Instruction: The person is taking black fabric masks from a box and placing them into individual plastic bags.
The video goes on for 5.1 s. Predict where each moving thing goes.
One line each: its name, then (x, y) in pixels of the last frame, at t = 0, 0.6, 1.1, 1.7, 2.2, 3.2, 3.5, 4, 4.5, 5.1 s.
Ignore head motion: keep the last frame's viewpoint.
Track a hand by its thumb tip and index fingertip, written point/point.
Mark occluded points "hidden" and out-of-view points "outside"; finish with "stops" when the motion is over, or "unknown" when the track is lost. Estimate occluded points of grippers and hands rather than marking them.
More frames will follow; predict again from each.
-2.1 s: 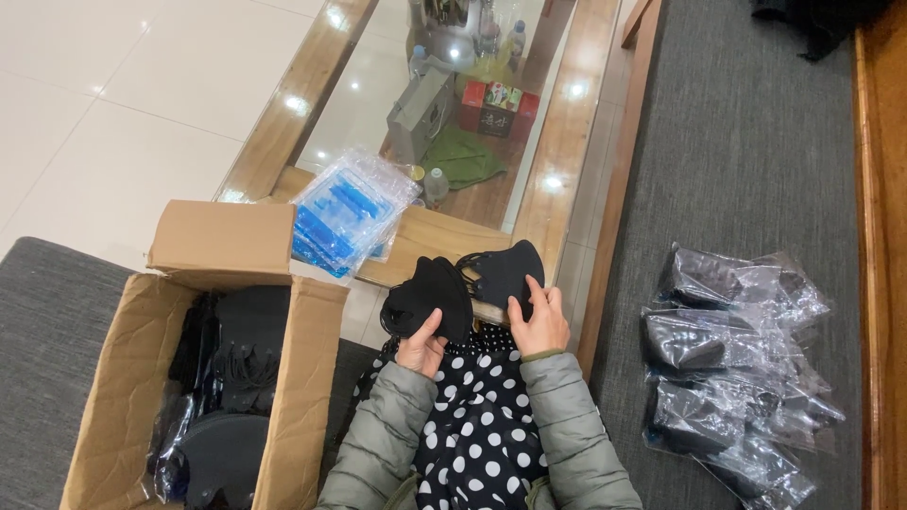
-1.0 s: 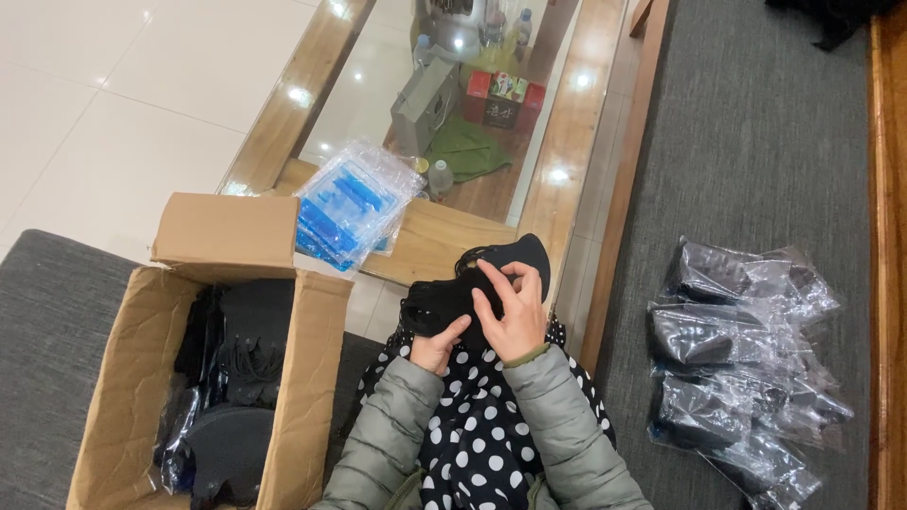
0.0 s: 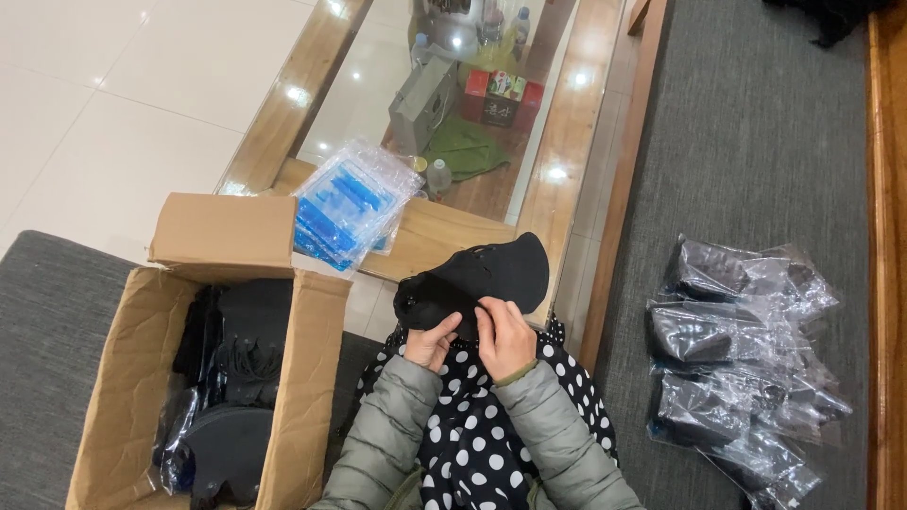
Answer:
black fabric mask: (459, 288) (515, 269) (516, 268) (517, 266) (517, 266) (517, 266) (517, 266) (517, 266) hidden hidden
black fabric mask: hidden hidden hidden hidden hidden hidden hidden (456, 292) (503, 275) (516, 269)
left hand: (460, 317)/(443, 293) (440, 312)/(428, 295) (451, 314)/(433, 291) (455, 315)/(435, 290) (453, 311)/(433, 288) (484, 321)/(465, 294) (486, 321)/(467, 293) (463, 314)/(447, 292) (449, 311)/(435, 290) (454, 312)/(436, 290)
right hand: (480, 307)/(479, 304) (536, 288)/(537, 289) (534, 293)/(552, 279) (521, 295)/(532, 281) (521, 296)/(532, 281) (494, 289)/(497, 268) (486, 290)/(488, 284) (473, 317)/(474, 313) (524, 299)/(522, 296) (534, 295)/(552, 284)

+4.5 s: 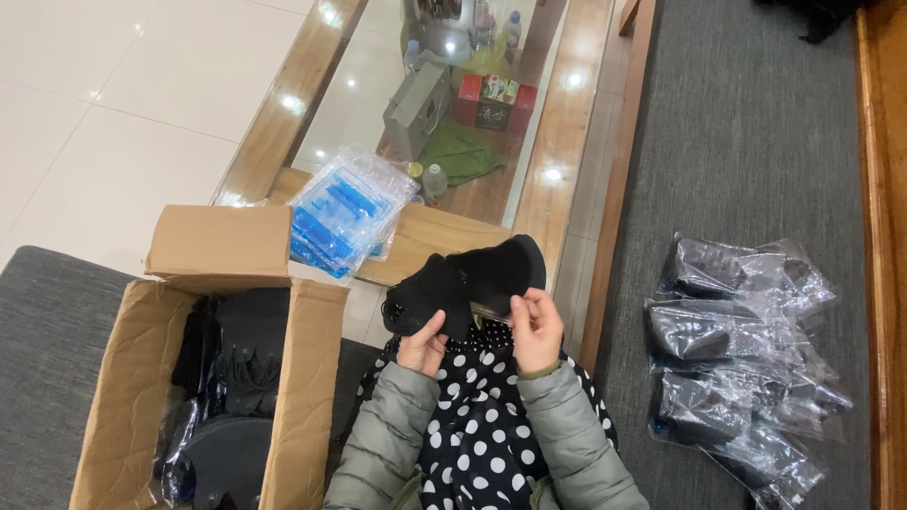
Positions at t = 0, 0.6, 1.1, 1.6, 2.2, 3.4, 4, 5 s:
stack of black fabric masks: (425, 300) (432, 298) (434, 301) (434, 299) (435, 300) (442, 310) (441, 312) (432, 307)
left hand: (444, 313)/(430, 293) (449, 314)/(431, 293) (451, 318)/(431, 291) (448, 314)/(429, 290) (448, 315)/(429, 290) (471, 325)/(452, 299) (478, 327)/(458, 300) (464, 318)/(444, 293)
right hand: (518, 299)/(516, 297) (529, 295)/(546, 283) (515, 296)/(528, 279) (515, 296)/(526, 279) (514, 295)/(527, 279) (477, 291)/(484, 265) (479, 293)/(475, 289) (498, 307)/(500, 298)

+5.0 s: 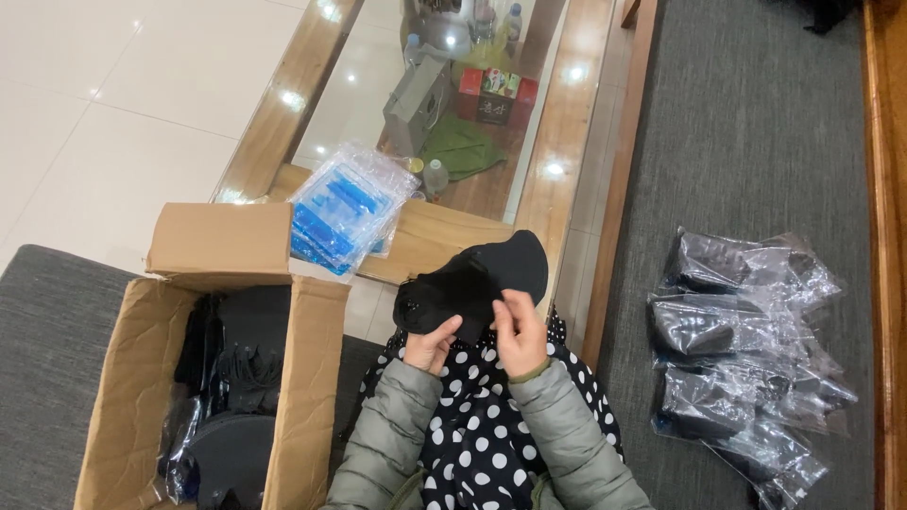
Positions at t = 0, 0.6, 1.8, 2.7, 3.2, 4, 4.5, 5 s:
black fabric mask: (468, 289) (512, 267) (510, 267) (510, 267) (510, 267) (510, 267) (510, 267) hidden
black fabric mask: hidden hidden hidden hidden hidden (452, 301) (454, 291) (507, 268)
left hand: (465, 317)/(444, 292) (444, 313)/(430, 294) (450, 316)/(432, 290) (456, 318)/(436, 291) (471, 321)/(450, 293) (470, 323)/(454, 295) (460, 320)/(442, 292) (440, 314)/(427, 296)
right hand: (499, 305)/(500, 296) (535, 288)/(536, 286) (520, 291)/(536, 269) (523, 291)/(539, 269) (502, 286)/(495, 273) (468, 306)/(468, 300) (478, 312)/(477, 305) (533, 292)/(531, 289)

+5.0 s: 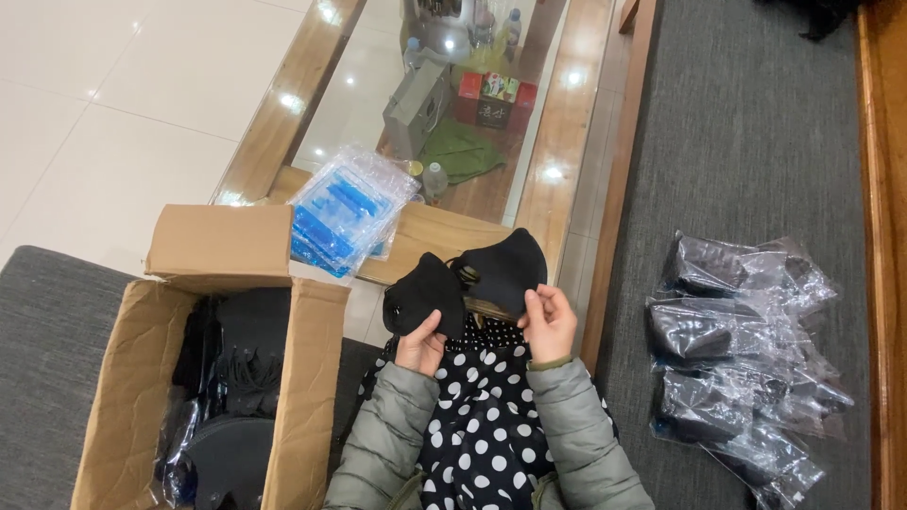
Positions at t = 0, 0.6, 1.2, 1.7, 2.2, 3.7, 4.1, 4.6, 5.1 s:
stack of black fabric masks: (424, 299) (432, 298) (437, 301) (444, 304) (446, 308) (429, 304) (427, 296) (432, 298) (435, 300)
left hand: (439, 315)/(427, 297) (445, 317)/(428, 292) (454, 316)/(435, 290) (459, 320)/(441, 294) (471, 323)/(452, 295) (449, 318)/(433, 295) (440, 316)/(426, 294) (448, 317)/(429, 289) (452, 317)/(429, 288)
right hand: (532, 293)/(530, 290) (527, 293)/(542, 279) (519, 296)/(527, 279) (523, 297)/(531, 281) (478, 295)/(485, 267) (525, 289)/(525, 284) (531, 283)/(531, 283) (531, 288)/(538, 281) (517, 290)/(529, 271)

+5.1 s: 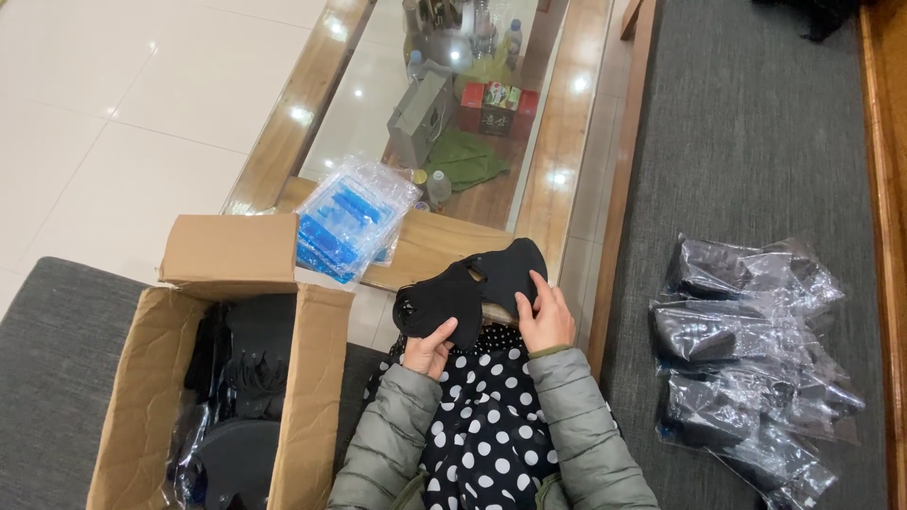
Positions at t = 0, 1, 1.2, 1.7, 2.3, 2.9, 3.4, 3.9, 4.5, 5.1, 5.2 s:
black fabric mask: hidden hidden hidden hidden (449, 299) (481, 287) (508, 275) stops
left hand: (456, 322)/(433, 294) (459, 321)/(439, 298) (464, 323)/(446, 300) (474, 329)/(456, 302) (459, 320)/(443, 299) (452, 318)/(436, 296) stops
right hand: (520, 294)/(531, 275) (521, 294)/(529, 273) (496, 292)/(493, 275) (484, 297)/(484, 278) (467, 326)/(470, 317) (503, 300)/(504, 298) (526, 292)/(533, 287) (533, 290)/(547, 274) (520, 294)/(534, 274) stops

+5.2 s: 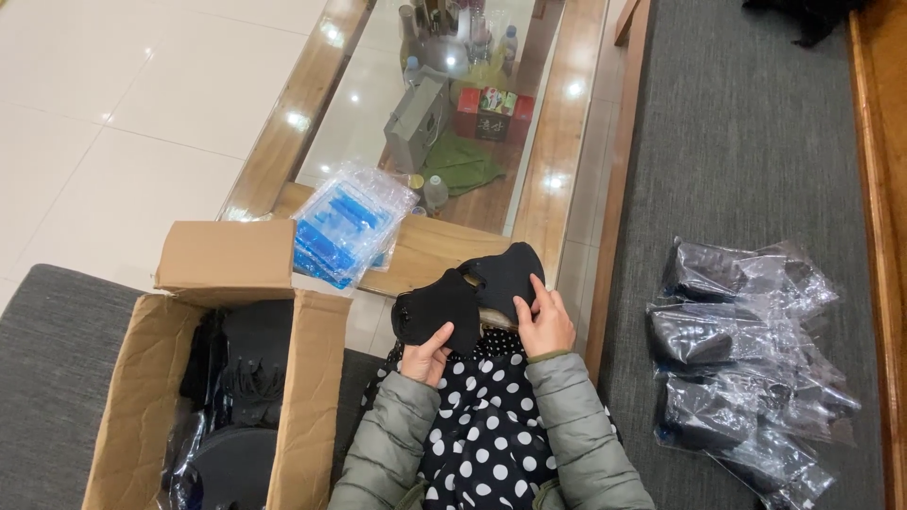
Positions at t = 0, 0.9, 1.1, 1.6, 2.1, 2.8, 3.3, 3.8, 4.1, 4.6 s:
black fabric mask: hidden hidden hidden (446, 303) (461, 302) (507, 279) stops
left hand: (452, 325)/(433, 301) (471, 330)/(451, 303) (470, 330)/(451, 304) (453, 324)/(437, 304) (450, 328)/(434, 306) (436, 323)/(422, 304) (446, 325)/(432, 302) (450, 325)/(435, 301) (452, 324)/(435, 300) (465, 330)/(448, 306)
right hand: (518, 298)/(531, 279) (482, 305)/(481, 284) (473, 310)/(473, 296) (464, 328)/(466, 317) (498, 310)/(500, 300) (536, 295)/(540, 288) (515, 298)/(537, 277) stops

